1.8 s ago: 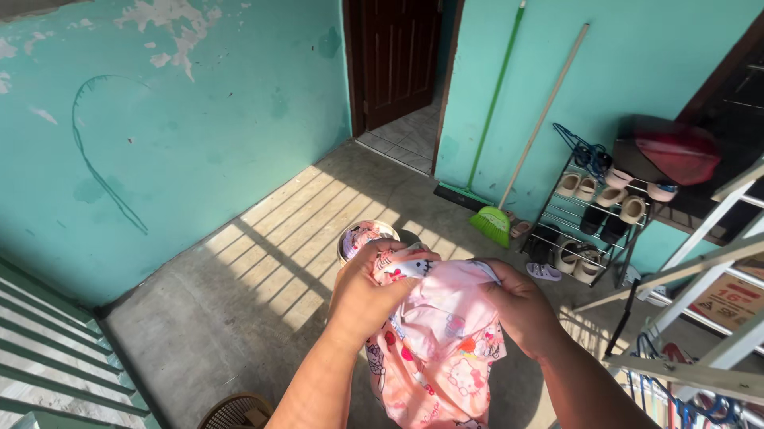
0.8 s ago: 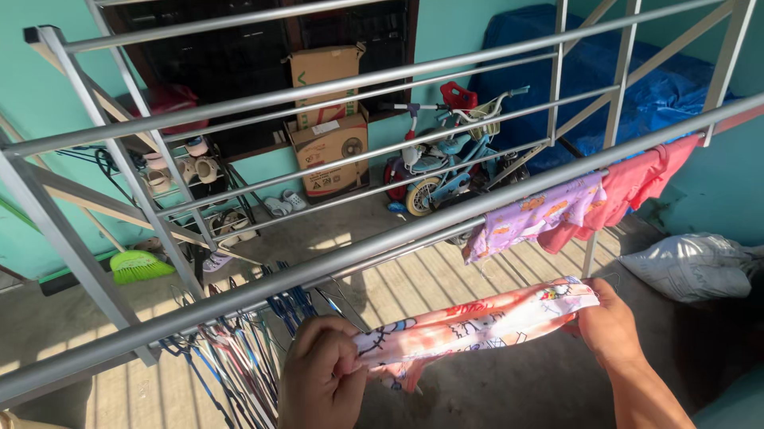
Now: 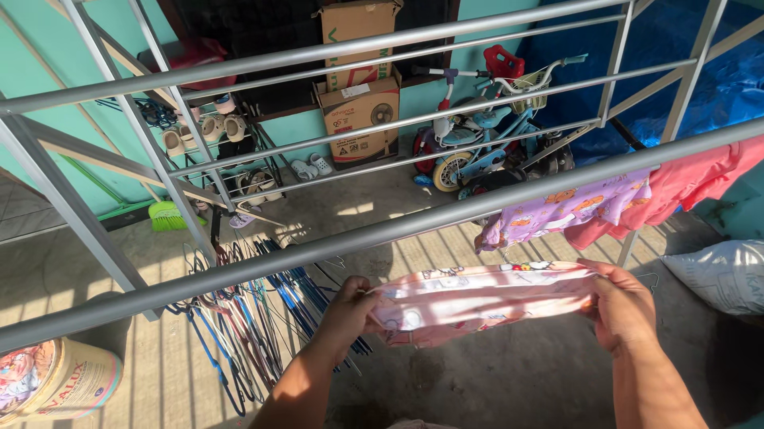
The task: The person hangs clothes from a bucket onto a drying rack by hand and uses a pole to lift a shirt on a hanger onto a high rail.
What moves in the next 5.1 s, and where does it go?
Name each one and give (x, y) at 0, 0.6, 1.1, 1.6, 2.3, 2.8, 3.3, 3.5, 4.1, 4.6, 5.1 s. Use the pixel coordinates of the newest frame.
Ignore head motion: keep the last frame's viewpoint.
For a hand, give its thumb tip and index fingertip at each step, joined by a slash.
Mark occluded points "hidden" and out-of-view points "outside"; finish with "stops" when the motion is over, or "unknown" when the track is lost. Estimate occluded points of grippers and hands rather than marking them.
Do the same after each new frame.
pink Hello Kitty shirt: (483, 300) (501, 256) (599, 337) (498, 290) (421, 256) (416, 238) (416, 241) (414, 243) (391, 239) stops
left hand: (381, 293)/(379, 291) (403, 227)/(406, 225) (509, 370)/(518, 371) (377, 269)/(386, 271) (332, 264)/(328, 240) (335, 248)/(327, 241) (339, 237)/(325, 235) (336, 252)/(323, 241) outside outside outside
right hand: (591, 272)/(581, 264) (666, 199)/(665, 196) (728, 287)/(720, 274) (622, 259)/(599, 259) (474, 206)/(475, 200) (490, 195)/(488, 187) (495, 195)/(494, 186) (477, 214)/(476, 206) (73, 428)/outside outside outside

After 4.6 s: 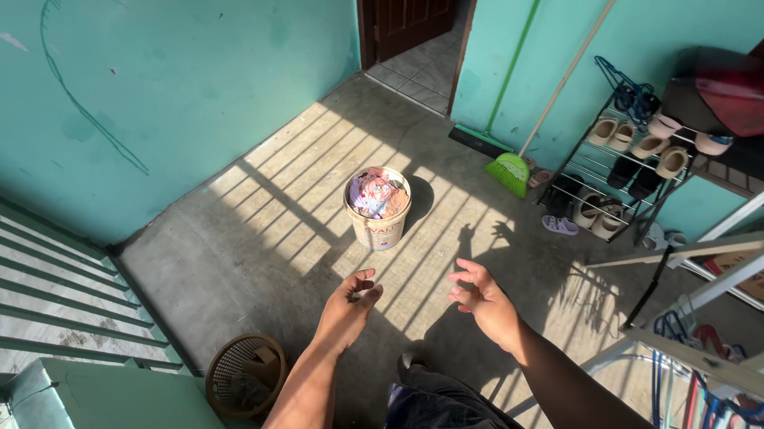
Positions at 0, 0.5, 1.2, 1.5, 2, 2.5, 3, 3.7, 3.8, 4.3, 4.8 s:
pink Hello Kitty shorts: (377, 191) (377, 191) (379, 197) (363, 154) (374, 166) (502, 303) outside outside outside outside outside
left hand: (379, 288)/(372, 274) (323, 196)/(322, 199) (346, 198)/(345, 202) (339, 197)/(342, 209) (312, 139)/(356, 128) (373, 216)/(390, 206) outside outside outside outside outside
right hand: (460, 291)/(459, 262) (390, 208)/(394, 191) (380, 225)/(383, 217) (370, 182)/(364, 176) (437, 167)/(414, 167) (687, 274)/(661, 253) outside outside outside outside outside

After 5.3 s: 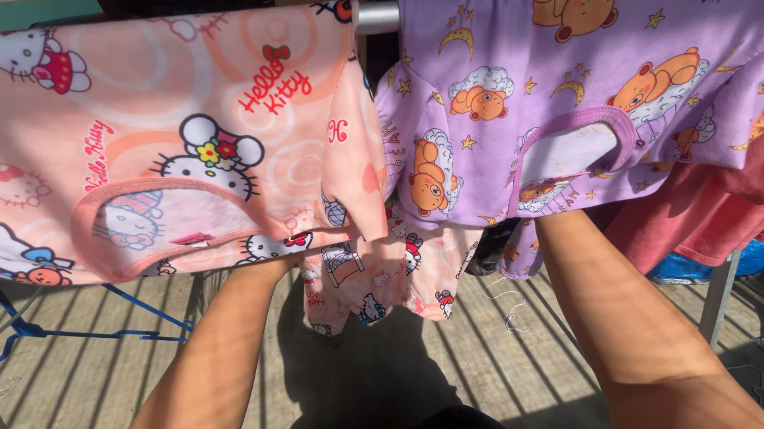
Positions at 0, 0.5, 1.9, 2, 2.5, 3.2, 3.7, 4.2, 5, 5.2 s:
pink Hello Kitty shorts: (382, 280) (431, 255) (302, 324) (302, 324) hidden hidden hidden hidden hidden hidden
left hand: (293, 217)/(290, 211) (281, 220)/(271, 215) (300, 340)/(277, 313) (295, 371)/(273, 341) outside unknown
right hand: (478, 154)/(479, 126) (481, 166)/(480, 141) (333, 397)/(330, 328) outside/(288, 361) outside unknown

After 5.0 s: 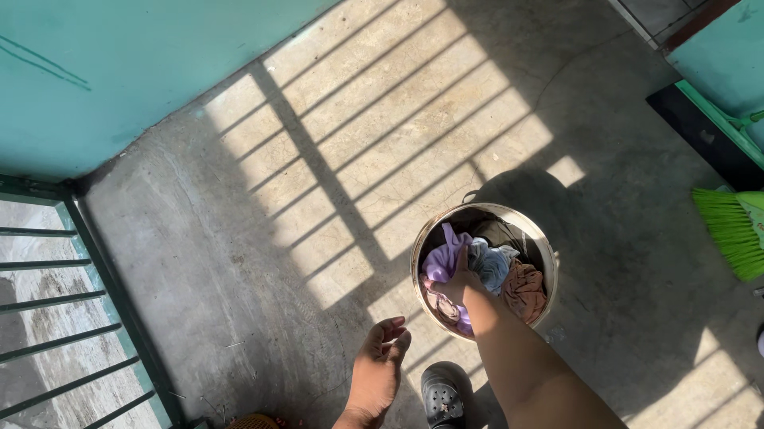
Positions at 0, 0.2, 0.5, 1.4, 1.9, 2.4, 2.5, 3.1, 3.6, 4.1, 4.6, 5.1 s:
lilac camisole: (444, 259) (463, 279) (540, 393) hidden hidden hidden hidden hidden hidden hidden hidden hidden
left hand: (406, 337)/(403, 323) (407, 355)/(401, 341) (420, 399)/(472, 388) unknown
right hand: (431, 287)/(460, 261) (462, 278)/(473, 274) (558, 418)/(559, 376) unknown

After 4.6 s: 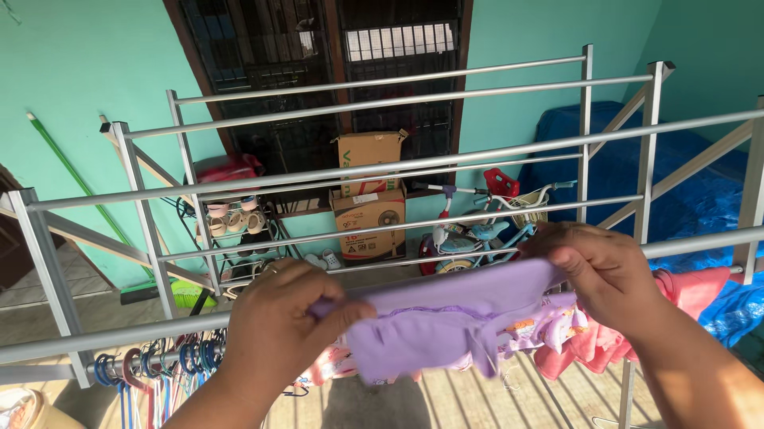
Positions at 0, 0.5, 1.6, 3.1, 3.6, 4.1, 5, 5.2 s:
lilac camisole: (442, 322) (543, 318) outside stops
peach underwear: (15, 423) (15, 423) (15, 423) (15, 423) (15, 423) (14, 428) outside outside
left hand: (368, 310)/(339, 298) (466, 295)/(460, 273) (464, 329)/(457, 299) outside outside outside outside outside
right hand: (541, 255)/(527, 254) (640, 232)/(639, 227) (760, 234)/outside outside/(25, 422) outside (31, 416)/(31, 415) outside outside

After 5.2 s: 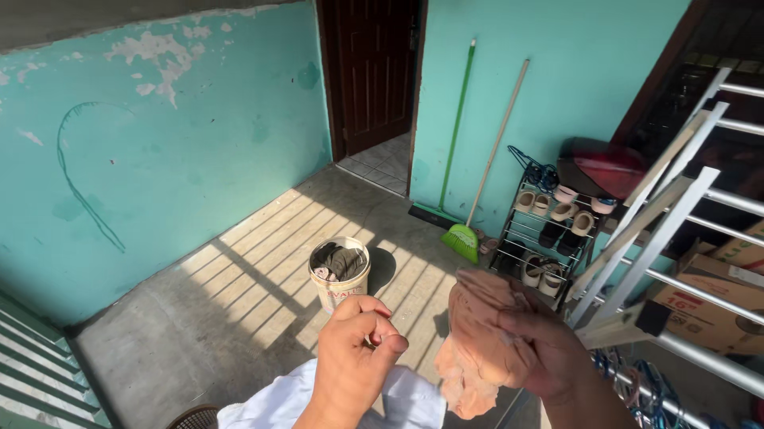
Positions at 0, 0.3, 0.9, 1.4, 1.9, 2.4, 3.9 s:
light blue garment: (298, 399) outside hidden outside outside hidden outside
peach underwear: (483, 343) outside hidden hidden hidden hidden outside
left hand: (422, 344)/(402, 324) outside unknown
right hand: (511, 310)/(487, 290) outside unknown

